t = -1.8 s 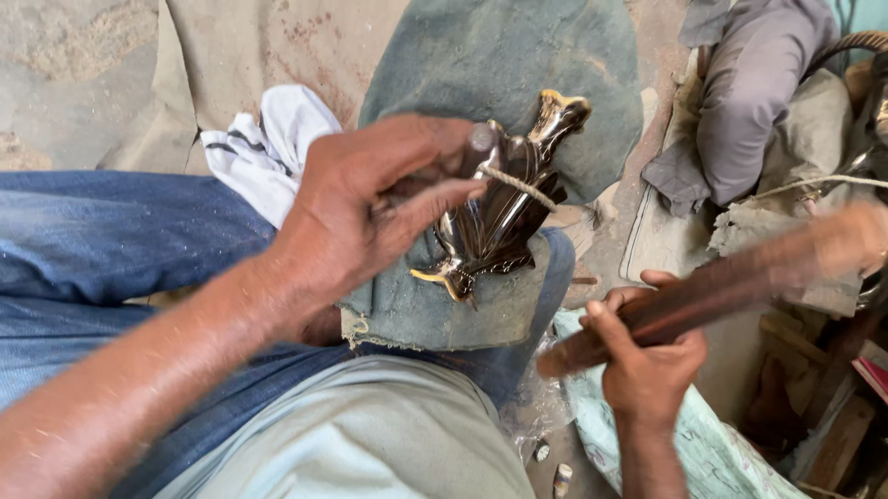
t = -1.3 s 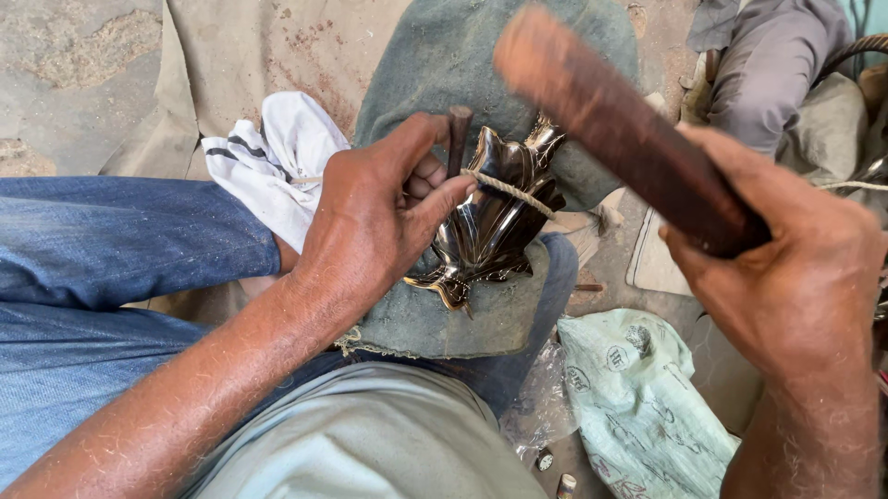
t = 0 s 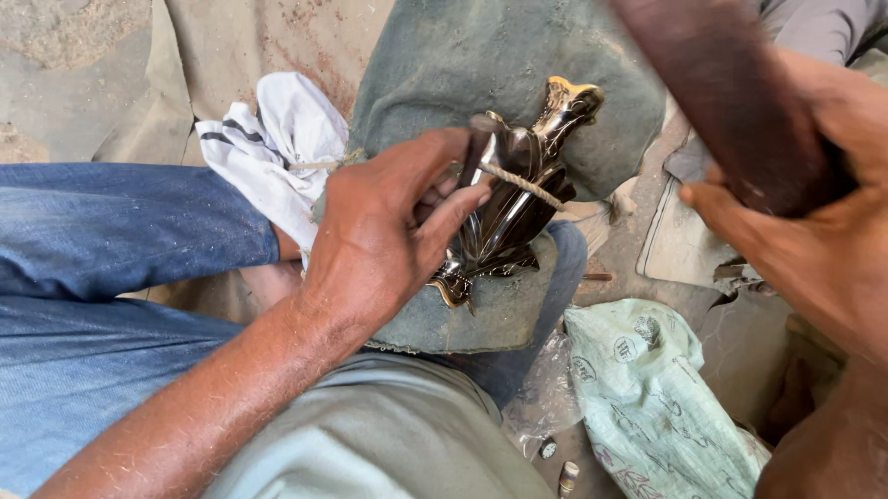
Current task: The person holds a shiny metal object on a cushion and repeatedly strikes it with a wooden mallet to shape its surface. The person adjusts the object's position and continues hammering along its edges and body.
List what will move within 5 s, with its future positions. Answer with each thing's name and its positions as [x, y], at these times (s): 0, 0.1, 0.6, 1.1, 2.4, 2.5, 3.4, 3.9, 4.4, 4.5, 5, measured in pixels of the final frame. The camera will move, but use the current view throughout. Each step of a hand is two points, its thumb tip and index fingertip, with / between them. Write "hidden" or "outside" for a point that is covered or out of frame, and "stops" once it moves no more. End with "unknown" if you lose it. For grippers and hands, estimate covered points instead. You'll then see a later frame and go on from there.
dark wooden mallet stick: [728, 97] [647, 158] [664, 220] [662, 314] [738, 123] [644, 141] [563, 135] [535, 157] [484, 151] [432, 138] [605, 121]
small steel chisel: [475, 152] [479, 158] [531, 185] [544, 243] [479, 149] [477, 151] [417, 186] [411, 192] [396, 198] [398, 202] [442, 176]
left hand: [480, 200]/[466, 145] [490, 201]/[476, 140] [507, 226]/[541, 168] [490, 244]/[550, 227] [479, 198]/[472, 137] [478, 199]/[471, 138] [447, 203]/[413, 179] [443, 203]/[404, 205] [440, 209]/[402, 192] [442, 211]/[404, 202] [464, 213]/[439, 181]
right hand: [700, 194]/[707, 115] [687, 218]/[680, 150] [645, 297]/[688, 251] [624, 326]/[674, 302] [703, 211]/[696, 121] [706, 210]/[701, 116] [678, 166]/[653, 42] [713, 190]/[656, 58] [704, 199]/[659, 66] [690, 210]/[654, 66] [735, 227]/[680, 106]

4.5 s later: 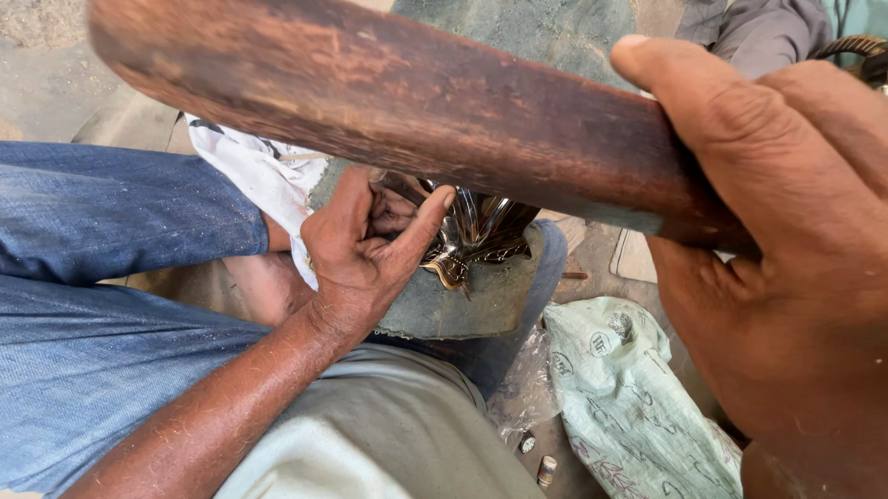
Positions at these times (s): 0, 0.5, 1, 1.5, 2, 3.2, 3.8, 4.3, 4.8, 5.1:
dark wooden mallet stick: [451, 118] [598, 113] [613, 184] [628, 220] [688, 304] [627, 124] [578, 171] [455, 137] [358, 131] [454, 64]
small steel chisel: [402, 187] [446, 163] [480, 173] [519, 196] [528, 253] [445, 165] [407, 196] [378, 196] [385, 194] [389, 193]
left hand: [444, 197]/[408, 188] [466, 198]/[442, 167] [481, 212]/[476, 169] [497, 232]/[513, 188] [484, 255]/[534, 242] [455, 205]/[442, 150] [437, 215]/[402, 194] [414, 203]/[384, 195] [411, 210]/[383, 207] [426, 198]/[391, 194]
right hand: [677, 186]/[652, 56] [710, 209]/[664, 100] [663, 235]/[674, 174] [627, 285]/[661, 253] [615, 306]/[633, 306] [688, 198]/[682, 112] [694, 201]/[670, 127] [639, 165]/[572, 63] [582, 133]/outside [674, 140]/[695, 57]

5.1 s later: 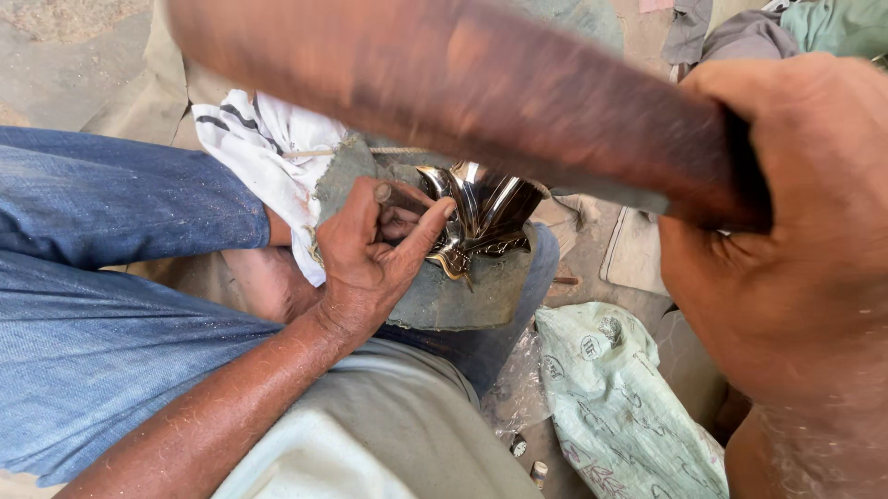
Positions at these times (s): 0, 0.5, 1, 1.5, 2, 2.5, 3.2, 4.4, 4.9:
dark wooden mallet stick: [486, 97] [476, 142] [551, 88] [614, 123] [692, 209] [582, 447] [644, 280] [496, 139] [627, 254]
small steel chisel: [409, 200] [405, 189] [428, 122] [485, 82] [481, 79] [426, 314] [318, 185] [372, 185] [410, 226]
left hand: [443, 206]/[411, 201] [440, 191]/[414, 184] [449, 154]/[423, 124] [469, 120]/[480, 72] [423, 88]/[480, 77] [377, 277]/[424, 276] [351, 205]/[317, 180] [382, 219]/[360, 184] [397, 255]/[410, 220]
right hand: [670, 172]/[690, 109] [638, 164]/[628, 113] [676, 109]/[665, 54] [661, 183]/[679, 170] [591, 213]/[618, 204] [544, 332]/[570, 341] [518, 312]/[561, 267] [604, 229]/[584, 145] [586, 314]/[600, 288]

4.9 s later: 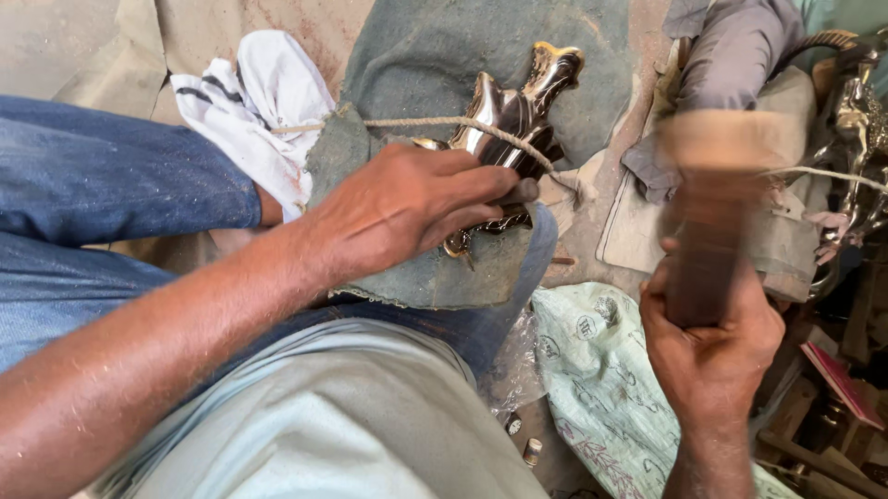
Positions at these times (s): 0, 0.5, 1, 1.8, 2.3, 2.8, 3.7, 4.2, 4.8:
dark wooden mallet stick: [715, 222] [719, 355] [688, 402] [632, 136] [633, 146] [684, 187] [612, 290] [571, 275] [587, 274]
small steel chisel: [511, 194] [530, 274] [511, 235] [460, 184] [518, 170] [581, 200] [598, 261] [468, 243] [521, 305]
left hand: [496, 223]/[511, 188] [494, 272]/[538, 264] [507, 254]/[546, 233] [475, 211]/[451, 197] [527, 205]/[517, 166] [576, 233]/[580, 187] [569, 263]/[601, 251] [479, 275]/[474, 244] [530, 334]/[529, 305]
right hand: [666, 281]/[685, 255] [602, 333]/[622, 333] [583, 327]/[613, 336] [700, 199]/[693, 169] [733, 209]/[712, 161] [717, 268]/[728, 226] [612, 322]/[628, 311] [540, 276]/[547, 268] [560, 274]/[565, 266]

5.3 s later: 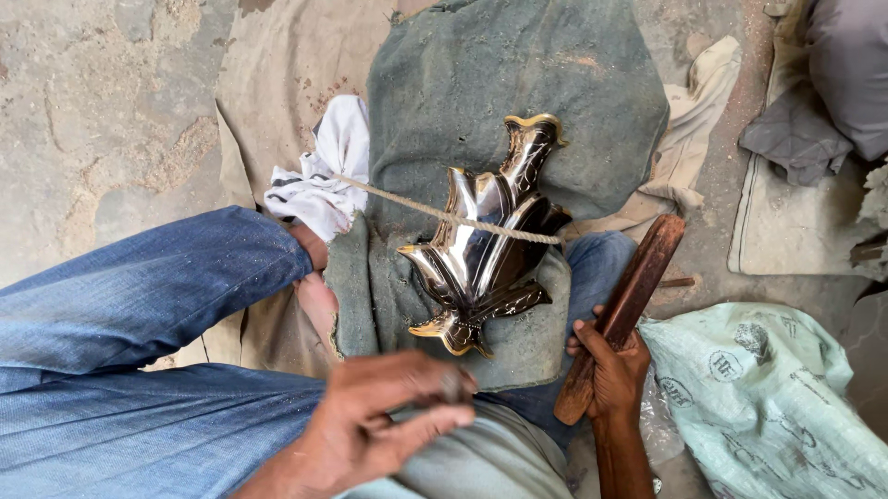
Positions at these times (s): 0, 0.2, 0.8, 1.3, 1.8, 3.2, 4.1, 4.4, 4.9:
dark wooden mallet stick: [624, 312] [612, 309] [672, 319] [538, 241] [454, 225] [536, 66] [584, 213] [555, 311] [565, 374]
small steel chisel: [450, 388] [370, 255] [357, 249] [341, 258] [334, 270] [309, 262] [354, 289] [361, 309] [366, 347]
left hand: [464, 419]/[461, 391] [396, 302]/[386, 287] [369, 290]/[356, 226] [351, 296]/[333, 238] [344, 304]/[325, 263] [340, 281]/[309, 270] [354, 323]/[347, 268] [362, 334]/[361, 286] [343, 358]/[368, 327]
right hand: [580, 323]/[596, 310] [570, 322]/[586, 307] [572, 363]/[610, 316] [564, 331]/[551, 240] [501, 318]/[470, 213] [502, 218]/[472, 169] [551, 363]/[560, 304] [584, 389]/[607, 350] [578, 442]/[598, 406]

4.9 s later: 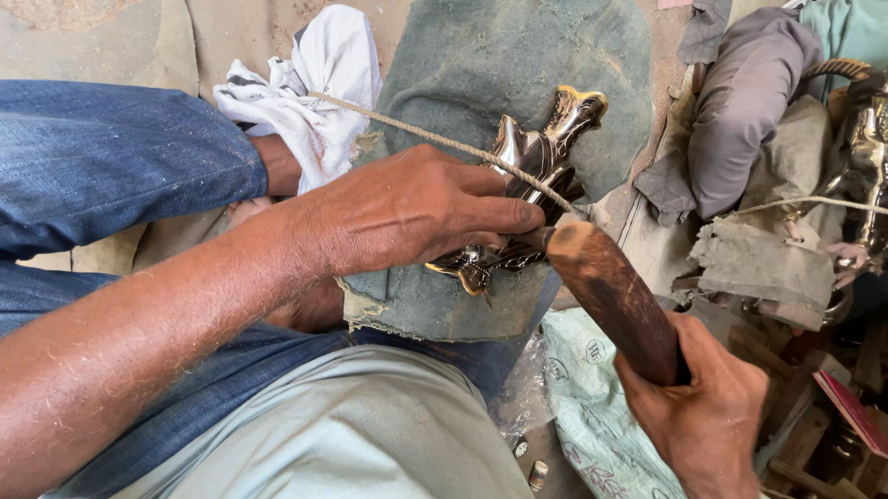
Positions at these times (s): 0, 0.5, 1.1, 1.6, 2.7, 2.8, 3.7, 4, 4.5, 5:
dark wooden mallet stick: [617, 302] [594, 287] [786, 204] [642, 197] [829, 185] [638, 238] [671, 167] [741, 110] [745, 78] [674, 92]
small steel chisel: [530, 237] [530, 281] [476, 171] [501, 188] [504, 212] [500, 217] [450, 179] [477, 141] [506, 118] [512, 110]
left hand: [490, 248]/[541, 217] [488, 253]/[557, 244] [485, 216]/[475, 165] [494, 217]/[498, 170] [493, 240]/[500, 199] [494, 241]/[497, 199] [478, 207]/[463, 158] [489, 179]/[481, 125] [507, 164]/[508, 105] [514, 155]/[509, 99]
right hand: [622, 355]/[648, 325] [583, 327]/[605, 324] [661, 299]/[699, 261] [724, 283]/[718, 205] [740, 304]/[730, 237] [739, 304]/[725, 241] [709, 264]/[710, 186] [707, 222]/[735, 207] [715, 174]/[734, 158] [715, 158]/[719, 130]

